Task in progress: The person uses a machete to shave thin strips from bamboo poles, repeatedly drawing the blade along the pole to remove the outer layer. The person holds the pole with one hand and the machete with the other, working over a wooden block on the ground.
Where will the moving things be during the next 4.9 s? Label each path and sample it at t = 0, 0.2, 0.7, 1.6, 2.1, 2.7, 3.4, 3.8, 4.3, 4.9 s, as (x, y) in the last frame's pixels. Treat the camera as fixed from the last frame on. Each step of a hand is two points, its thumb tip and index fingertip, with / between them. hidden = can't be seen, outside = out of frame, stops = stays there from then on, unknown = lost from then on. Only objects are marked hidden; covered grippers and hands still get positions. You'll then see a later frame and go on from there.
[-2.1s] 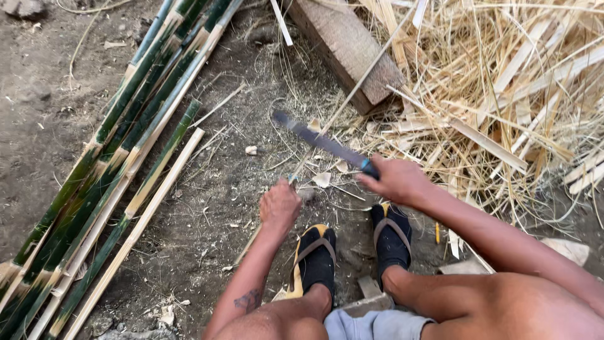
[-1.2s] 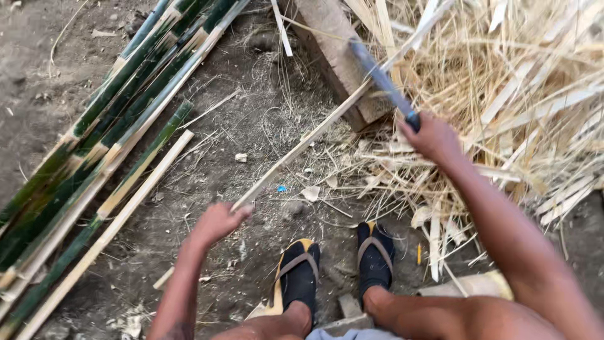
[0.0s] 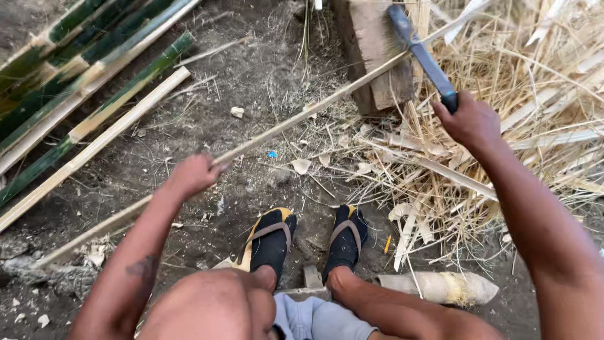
machete with dark handle: (424, 59) (412, 64) (353, 91) (508, 41) (348, 102) (332, 130) (320, 140) (335, 123) (410, 61) (485, 47)
long pale bamboo strip: (281, 127) (289, 124) (307, 123) (275, 135) (294, 129) (270, 140) (289, 130) (289, 133) (269, 140) (258, 149)
left hand: (225, 167)/(209, 173) (265, 137)/(263, 152) (304, 132)/(292, 141) (235, 168)/(222, 174) (287, 139)/(280, 141) (256, 153)/(244, 161) (290, 136)/(280, 143) (283, 143)/(274, 150) (238, 172)/(233, 174) (217, 187)/(215, 184)
right hand: (431, 107)/(450, 113) (413, 116)/(430, 120) (374, 140)/(396, 140) (484, 70)/(496, 79) (368, 151)/(388, 151) (376, 157)/(389, 155) (357, 168)/(373, 164) (370, 161)/(385, 155) (419, 108)/(436, 113) (472, 85)/(489, 93)

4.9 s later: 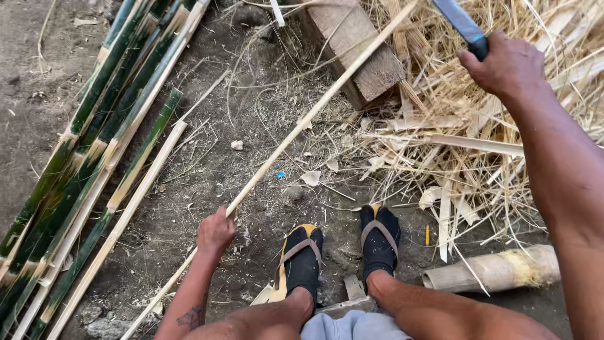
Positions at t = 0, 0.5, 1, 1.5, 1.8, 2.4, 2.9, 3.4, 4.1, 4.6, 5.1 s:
machete with dark handle: (460, 21) (326, 111) (361, 59) (403, 27) (370, 84) (411, 53) (339, 112) (384, 68) (320, 149) (410, 46) outside
long pale bamboo strip: (260, 174) (284, 151) (261, 162) (251, 161) (283, 159) (266, 164) (284, 151) (266, 165) (290, 155) (271, 164) (261, 175)
left hand: (227, 219)/(226, 216) (292, 154)/(285, 165) (252, 183)/(245, 199) (231, 195)/(225, 200) (305, 138)/(305, 130) (258, 184)/(247, 181) (284, 154)/(280, 161) (246, 184)/(244, 189) (296, 154)/(285, 165) (265, 180)/(263, 187) (240, 201)/(238, 205)
right hand: (455, 63)/(478, 65) (355, 157)/(377, 148) (387, 109)/(406, 112) (422, 80)/(451, 80) (389, 133)/(410, 132) (424, 106)/(444, 111) (363, 160)/(386, 157) (401, 118)/(416, 117) (360, 171)/(378, 161) (421, 97)/(440, 103) (486, 57)/(505, 61)

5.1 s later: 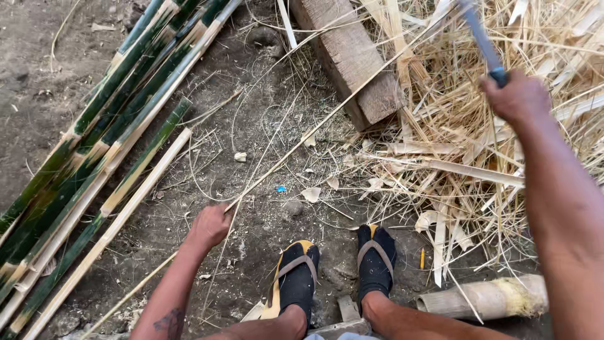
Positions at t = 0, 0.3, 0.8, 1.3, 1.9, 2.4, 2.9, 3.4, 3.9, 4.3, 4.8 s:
machete with dark handle: (479, 36) (412, 90) (329, 136) (310, 173) (364, 99) (314, 166) (413, 81) (368, 113) (418, 69) (313, 141) (376, 94)
long pale bamboo strip: (255, 184) (273, 178) (283, 166) (275, 177) (249, 181) (272, 177) (252, 193) (254, 192) (236, 189) (223, 186) (254, 168)
left hand: (233, 208)/(229, 212) (270, 187)/(260, 191) (283, 175)/(284, 176) (279, 184)/(282, 181) (232, 200)/(228, 213) (281, 169)/(280, 173) (250, 196)/(243, 202) (252, 194)/(244, 198) (226, 200)/(218, 210) (220, 190)/(213, 204) (296, 145)/(287, 146)
right hand: (472, 91)/(488, 97) (431, 139)/(454, 126) (357, 181)/(378, 172) (350, 199)/(371, 194) (399, 145)/(407, 145) (353, 192)/(373, 185) (415, 131)/(433, 137) (392, 152)/(410, 156) (429, 114)/(444, 121) (353, 174)/(368, 166) (385, 142)/(403, 148)

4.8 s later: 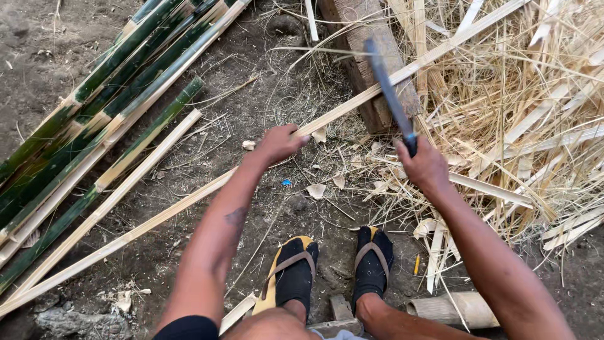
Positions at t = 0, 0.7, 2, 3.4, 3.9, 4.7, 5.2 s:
machete with dark handle: (391, 95) (378, 106) (442, 73) (459, 67) (473, 54) (412, 92) (372, 126)
long pale bamboo strip: (260, 156) (259, 162) (249, 188) (247, 185) (238, 187) (224, 194) (213, 203)
left hand: (305, 138)/(295, 137) (279, 149)/(273, 148) (246, 193)/(237, 199) (243, 192)/(231, 199) (223, 205)/(212, 209) (214, 207)/(205, 212) (205, 203)/(198, 218)
right hand: (394, 144)/(410, 153) (386, 152)/(404, 156) (450, 121)/(467, 128) (463, 118)/(477, 123) (475, 102)/(489, 108) (434, 139)/(446, 138) (409, 168)/(422, 165)

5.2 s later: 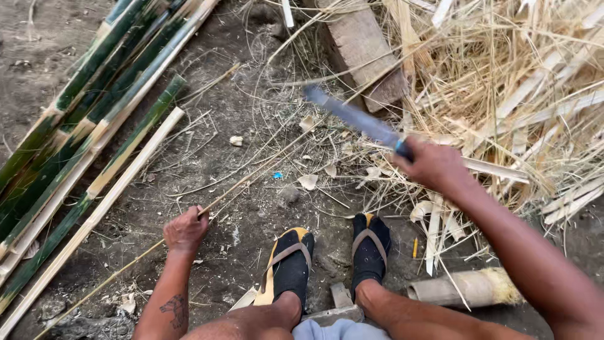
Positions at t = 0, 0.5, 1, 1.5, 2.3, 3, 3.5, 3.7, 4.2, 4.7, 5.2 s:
machete with dark handle: (360, 119) (395, 89) (325, 139) (401, 75) (378, 85) (390, 92) (448, 55) (335, 134) (328, 151) (421, 97) (468, 73)
long pale bamboo strip: (210, 207) (239, 179) (255, 179) (238, 187) (243, 179) (269, 172) (244, 178) (240, 185) (237, 184) (237, 190) (248, 190)
left hand: (202, 207)/(196, 222) (244, 182)/(233, 181) (277, 165)/(269, 168) (243, 187)/(238, 190) (256, 173)/(248, 178) (290, 162)/(286, 156) (257, 173)/(254, 173) (260, 173)/(257, 186) (262, 172)/(251, 186) (255, 182)/(251, 182) (265, 181)/(261, 181)
right hand: (399, 158)/(413, 154) (413, 140)/(424, 143) (348, 183)/(368, 178) (408, 127)/(422, 131) (394, 134)/(404, 132) (402, 143)/(416, 150) (446, 112)/(461, 118) (370, 176)/(384, 174) (365, 182)/(382, 177) (428, 145)/(436, 155) (465, 116)/(475, 126)

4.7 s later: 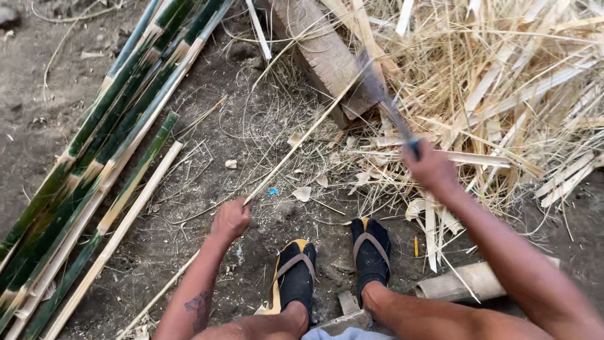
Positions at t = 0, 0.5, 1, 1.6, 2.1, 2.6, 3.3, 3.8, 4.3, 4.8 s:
machete with dark handle: (390, 106) (428, 79) (411, 175) (411, 175) (411, 175) (411, 175) (411, 175) (411, 175) (411, 175) (393, 127)
long pale bamboo strip: (232, 215) (243, 214) (210, 237) (216, 230) (131, 216) (194, 95) hidden (95, 20) (210, 146) (202, 164)
left hand: (248, 205)/(245, 206) (259, 203)/(255, 204) (192, 271)/(184, 269) (175, 253)/(176, 264) (175, 196)/(175, 206) (163, 165)/(43, 146) unknown
right hand: (404, 149)/(414, 157) (434, 117)/(446, 125) (423, 154)/(433, 150) (305, 160)/(293, 155) (372, 116)/(385, 105) (383, 134)/(405, 138) unknown

